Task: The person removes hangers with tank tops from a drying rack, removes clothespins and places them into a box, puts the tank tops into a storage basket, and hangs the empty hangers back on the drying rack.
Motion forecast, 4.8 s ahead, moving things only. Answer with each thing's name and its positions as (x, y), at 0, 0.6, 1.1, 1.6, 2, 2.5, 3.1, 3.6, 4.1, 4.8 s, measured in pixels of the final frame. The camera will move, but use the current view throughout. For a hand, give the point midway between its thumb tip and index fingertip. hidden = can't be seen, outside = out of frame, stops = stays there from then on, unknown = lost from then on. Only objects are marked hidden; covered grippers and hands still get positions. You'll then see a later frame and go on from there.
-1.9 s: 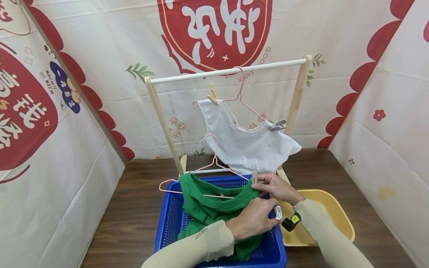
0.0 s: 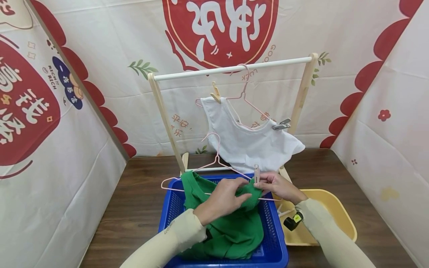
green tank top: (229, 227) (222, 222) (222, 221) (222, 221) (222, 221) (222, 221) (222, 221) (221, 223) stops
pink wire hanger: (218, 163) (217, 163) (218, 163) (217, 163) (216, 165) (216, 166) (215, 168) (214, 169) stops
left hand: (258, 189) (229, 174) (211, 172) (204, 171) (200, 174) (196, 179) (195, 185) (191, 192) (187, 197) (187, 197)

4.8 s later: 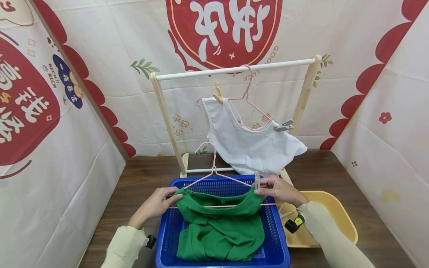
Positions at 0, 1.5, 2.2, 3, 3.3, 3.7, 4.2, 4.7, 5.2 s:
pale pink clothespin: (257, 181) (257, 184) (259, 184) (262, 182) (265, 180) (271, 177) (278, 178) (286, 181) (295, 187)
right hand: (263, 193) (263, 184) (264, 182) (267, 180) (271, 178) (276, 176) (283, 177) (291, 178) (300, 185)

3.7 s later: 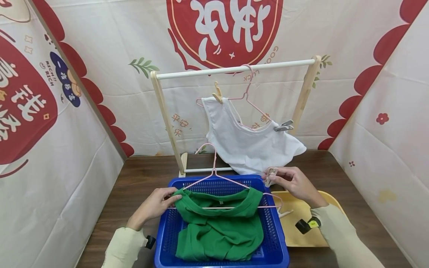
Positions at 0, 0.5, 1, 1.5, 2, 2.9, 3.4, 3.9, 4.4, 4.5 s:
pale pink clothespin: (271, 176) (278, 178) (286, 181) (294, 187) (299, 194) (296, 202) (295, 205) stops
right hand: (275, 176) (283, 177) (290, 178) (299, 185) (304, 192) (300, 202) (299, 205) stops

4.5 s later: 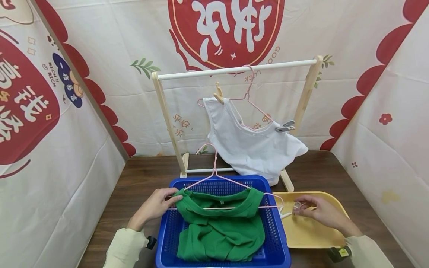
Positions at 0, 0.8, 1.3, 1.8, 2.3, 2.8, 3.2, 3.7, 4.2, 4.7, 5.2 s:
pale pink clothespin: (296, 208) (291, 226) stops
pink wire hanger: (215, 175) (215, 175) (215, 175) (217, 176) (217, 177) (218, 177) (222, 177) (232, 175) (237, 174) (242, 172) (247, 164)
right hand: (302, 207) (294, 192) (275, 186) (255, 184) (248, 190) (253, 191) (259, 191) (269, 189) (274, 188) (278, 186) (282, 181)

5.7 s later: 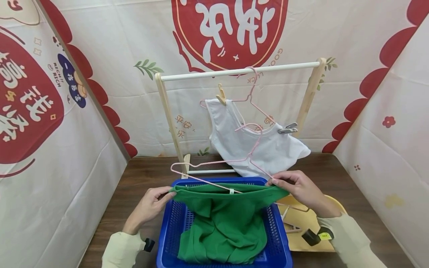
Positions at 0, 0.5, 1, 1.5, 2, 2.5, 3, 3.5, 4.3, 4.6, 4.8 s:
green tank top: (226, 223) (224, 225) (224, 227) (224, 229) (223, 231) (223, 230) (224, 228) (223, 230) stops
pink wire hanger: (248, 159) (243, 153) (236, 158) (236, 149) (235, 145) (236, 137) (241, 127) (236, 128) (233, 127) stops
left hand: (184, 193) (188, 198) (190, 203) (192, 209) (193, 217) (191, 230) (187, 236) (190, 234) (196, 231) (195, 225) (194, 221)
right hand: (278, 181) (267, 181) (261, 184) (255, 182) (250, 176) (248, 170) (245, 163) (240, 162) (239, 164) stops

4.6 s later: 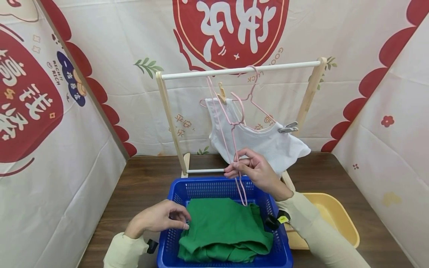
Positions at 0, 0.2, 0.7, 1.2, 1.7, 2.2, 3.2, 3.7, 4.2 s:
pink wire hanger: (233, 126) (233, 125) (232, 125) (228, 122) (221, 118) (214, 111) (203, 102) (200, 103) (199, 106)
left hand: (196, 224) (195, 220) (187, 198) (178, 190) (179, 189) (180, 191) stops
right hand: (241, 164) (241, 164) (240, 164) (239, 163) (234, 157) (228, 148) (216, 133) (212, 133) (209, 135)

